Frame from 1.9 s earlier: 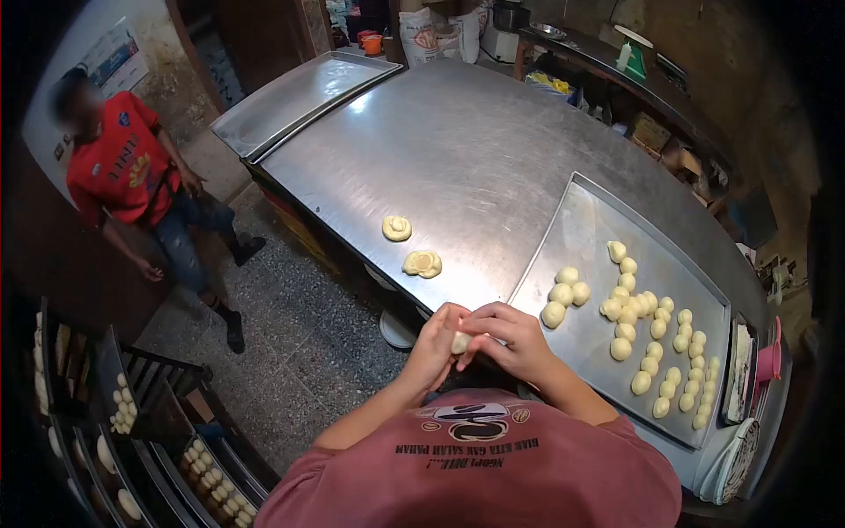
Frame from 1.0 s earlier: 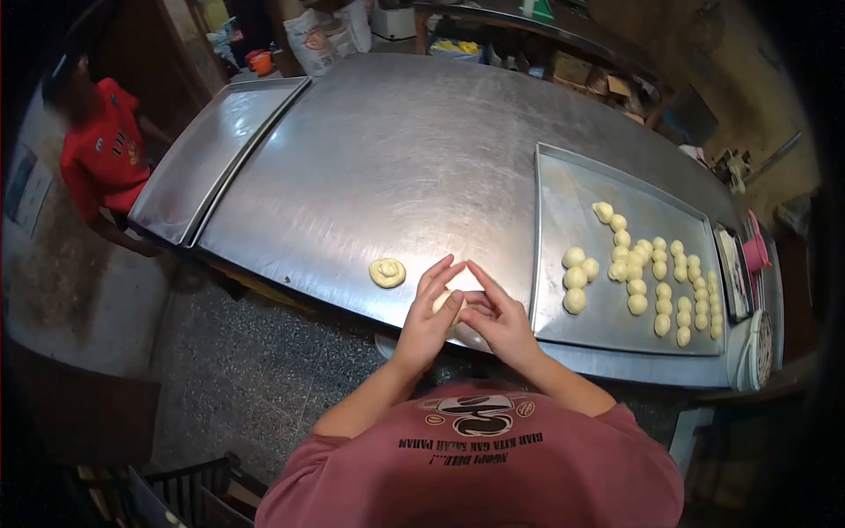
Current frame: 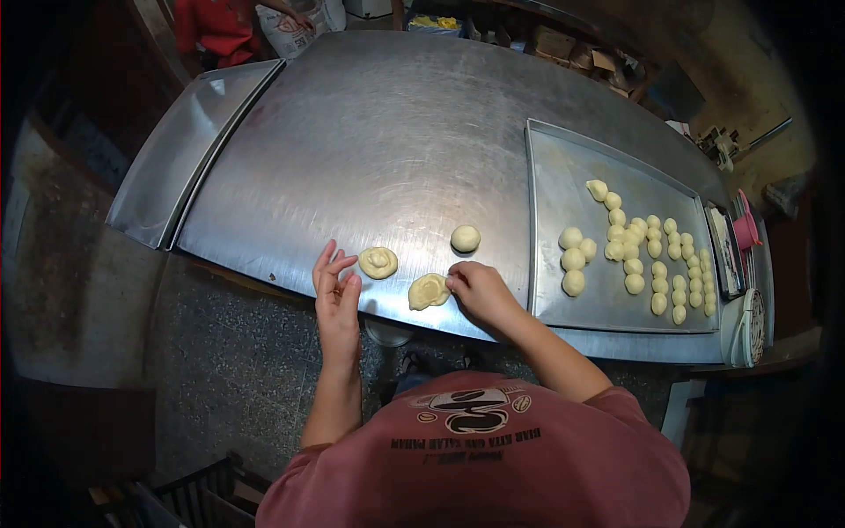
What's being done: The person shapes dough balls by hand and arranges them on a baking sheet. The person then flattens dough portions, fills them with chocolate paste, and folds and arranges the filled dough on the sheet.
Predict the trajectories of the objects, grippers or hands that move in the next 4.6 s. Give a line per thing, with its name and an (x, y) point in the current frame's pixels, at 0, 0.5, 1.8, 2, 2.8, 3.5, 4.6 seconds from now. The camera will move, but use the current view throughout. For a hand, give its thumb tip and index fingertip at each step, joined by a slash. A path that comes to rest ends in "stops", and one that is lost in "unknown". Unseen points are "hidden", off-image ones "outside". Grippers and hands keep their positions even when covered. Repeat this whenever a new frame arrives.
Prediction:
pale dough piece: (428, 292) (446, 308) (464, 301) (445, 286) (465, 281) (492, 306) (621, 322)
left hand: (355, 279)/(355, 258) (414, 281)/(436, 281) (468, 314)/(479, 286) (456, 304)/(461, 273) (461, 298)/(466, 264) (489, 323)/(516, 247) (615, 336)/(632, 323)
right hand: (454, 281)/(454, 276) (454, 272)/(440, 267) (472, 295)/(479, 247) (481, 294)/(466, 273) (500, 281)/(500, 260) (514, 313)/(509, 293) (628, 335)/(635, 324)

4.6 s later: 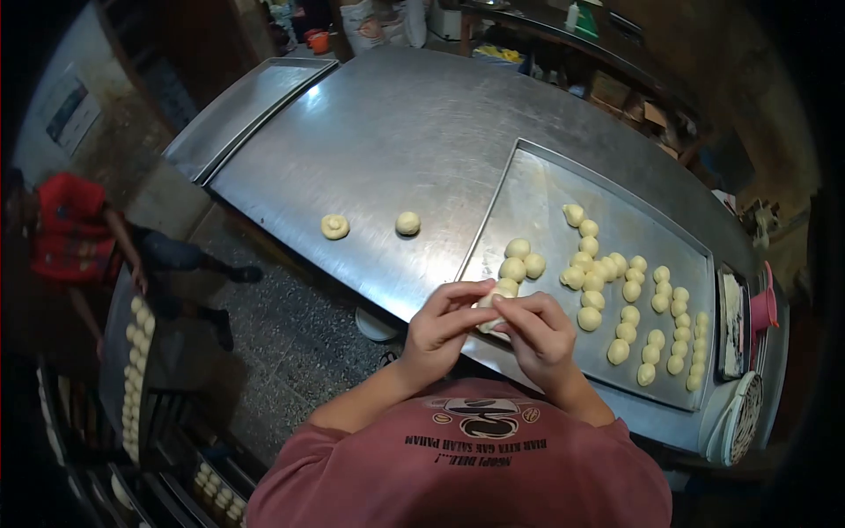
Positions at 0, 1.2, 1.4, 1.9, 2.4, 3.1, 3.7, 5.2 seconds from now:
pale dough ball: (408, 223) (408, 223) (408, 223) (408, 223) (408, 223) (408, 223) (408, 223) (495, 214)
pale dough piece: (490, 312) (458, 311) (473, 308) (464, 290) (478, 315) (547, 289) (529, 282) (528, 287)
left hand: (476, 324)/(490, 308) (461, 306)/(480, 296) (459, 286)/(486, 290) (473, 264)/(490, 285) (472, 280)/(496, 307) (498, 268)/(506, 249) (511, 287)/(519, 269) (323, 230)/(323, 223)
right hand: (493, 328)/(493, 311) (477, 323)/(476, 307) (479, 311)/(478, 298) (472, 308)/(472, 295) (492, 318)/(493, 304) (552, 290)/(555, 280) (546, 259)/(551, 260) (494, 209)/(490, 201)

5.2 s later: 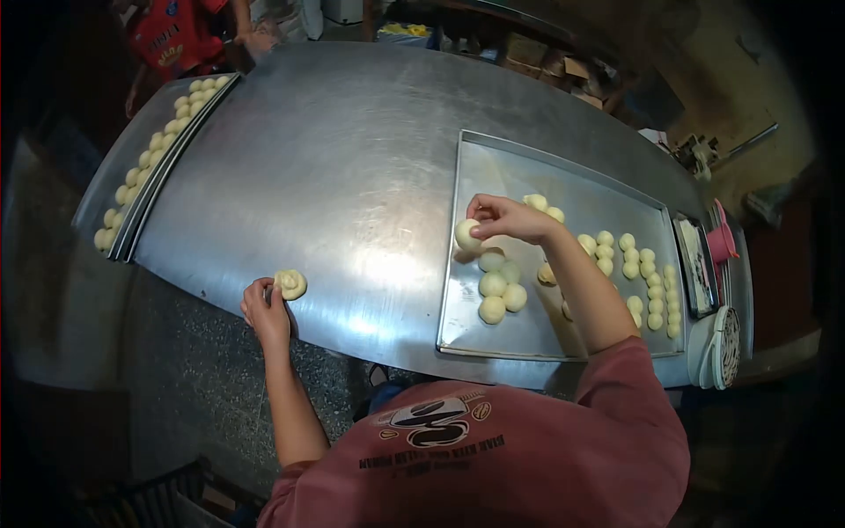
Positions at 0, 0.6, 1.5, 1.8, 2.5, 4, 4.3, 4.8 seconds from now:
pale dough ball: (469, 235) (476, 268) stops
pale round dough piece: (289, 284) (315, 285) (460, 325) (487, 334) (480, 317) (493, 345) (499, 331) (475, 335)
left hand: (278, 292)/(274, 284) (287, 296)/(297, 284) (439, 290)/(457, 284) (490, 338)/(498, 318) (478, 336)/(486, 310) (476, 351)/(491, 339) (486, 345)/(497, 338) (476, 335)/(482, 310)
right hand: (470, 232)/(462, 222) (482, 271)/(472, 260) (488, 356)/(484, 363) (513, 325)/(519, 307) (500, 330)/(501, 311) (502, 351)/(504, 336) (503, 339)/(506, 330) (484, 339)/(485, 330)

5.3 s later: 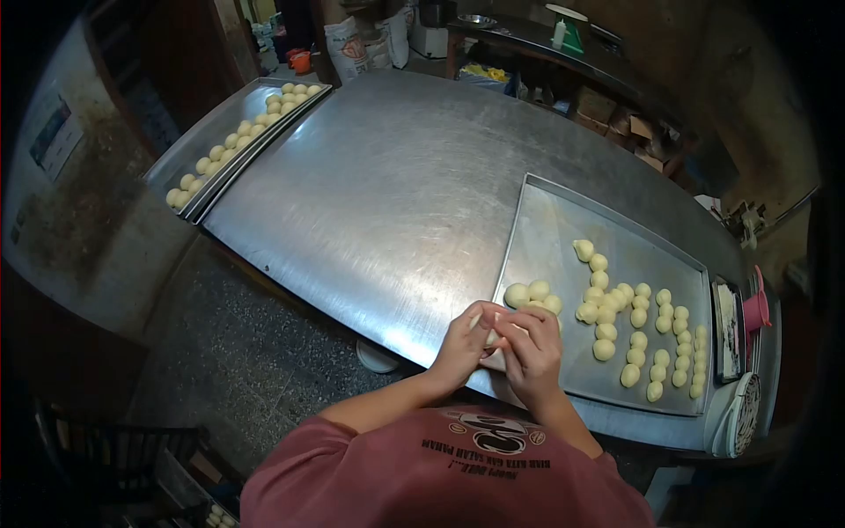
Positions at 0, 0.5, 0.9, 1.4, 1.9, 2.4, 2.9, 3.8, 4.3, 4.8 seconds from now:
pale dough ball: (516, 296) (516, 296) (516, 296) (516, 296) (516, 296) (520, 294) (524, 291) (532, 294) (534, 303) (534, 303)
pale round dough piece: (487, 334) (499, 334) (497, 339) (490, 366) (493, 342) (517, 320) (515, 318) (524, 316) (526, 323) (526, 323)
left hand: (494, 314)/(507, 317) (493, 318)/(509, 336) (492, 321)/(509, 334) (470, 334)/(506, 347) (505, 329)/(508, 304) (504, 321)/(491, 307) (514, 326)/(498, 319) (523, 338)/(529, 283) (527, 332)/(542, 286) (571, 339)/(585, 316)
right hand: (507, 334)/(504, 325) (499, 353)/(497, 344) (497, 359)/(496, 346) (505, 368)/(505, 355) (504, 349)/(512, 309) (516, 311)/(505, 305) (532, 292)/(523, 287) (543, 342)/(538, 287) (562, 342)/(585, 297) (619, 350)/(624, 337)

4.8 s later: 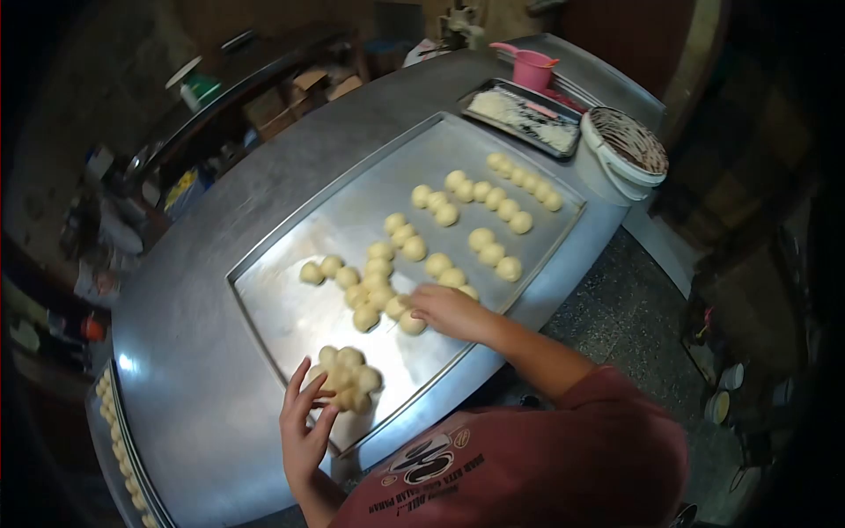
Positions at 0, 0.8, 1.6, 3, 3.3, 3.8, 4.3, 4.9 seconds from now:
pale dough portion: (366, 317) (366, 317) (366, 317) (366, 317) (366, 317) (391, 337) (423, 360) (422, 363)
bunch of dough balls: (383, 293) (383, 293) (383, 293) (427, 122) (437, 147) stops
chain of dough balls: (339, 273) (339, 273) (339, 273) (339, 273) (339, 273) (330, 274) (324, 273) (324, 262)
left hand: (339, 408)/(327, 376) (607, 273)/(600, 258) (431, 310)/(393, 299) (455, 119)/(433, 116) (462, 169)/(447, 155) (384, 313)/(365, 307) (432, 355)/(420, 347) (413, 355)/(408, 346)
right hand: (415, 320)/(407, 303) (616, 221)/(608, 210) (576, 191)/(574, 173) (432, 110)/(415, 110) (432, 129)/(407, 127) (357, 287)/(330, 284) (335, 290)/(312, 272) (329, 283)/(322, 267)

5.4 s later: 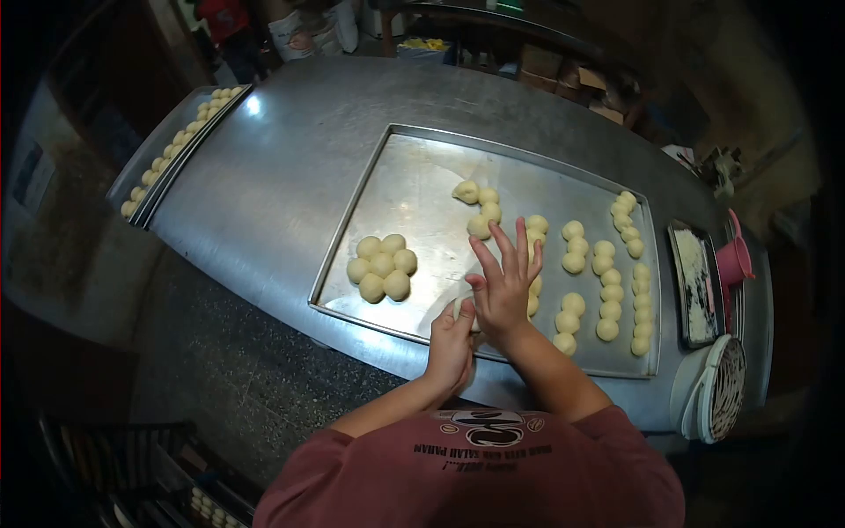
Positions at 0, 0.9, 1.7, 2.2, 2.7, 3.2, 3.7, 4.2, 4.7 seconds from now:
pale dough portion: (463, 312) (656, 349) (683, 349) (692, 352) (701, 356) (737, 400) (719, 385) (709, 379) (731, 398)
chocolate-coated metal spoon: hidden (732, 401) (721, 387) (727, 385) (734, 382) (739, 404) (749, 387) (722, 379) (744, 401)
left hand: (466, 305)/(478, 300) (653, 370)/(660, 336) (685, 368)/(686, 341) (692, 371)/(695, 344) (699, 378)/(705, 349) (730, 416)/(741, 390) (713, 406)/(724, 380) (704, 396)/(715, 369) (726, 410)/(736, 389)
right hand: (462, 275)/(468, 241) (736, 403)/(735, 398) (717, 408)/(718, 413) (734, 371)/(734, 372) (738, 390)/(731, 394) (742, 413)/(739, 410) (756, 392)/(753, 391) (728, 385)/(728, 386) (748, 411)/(743, 408)

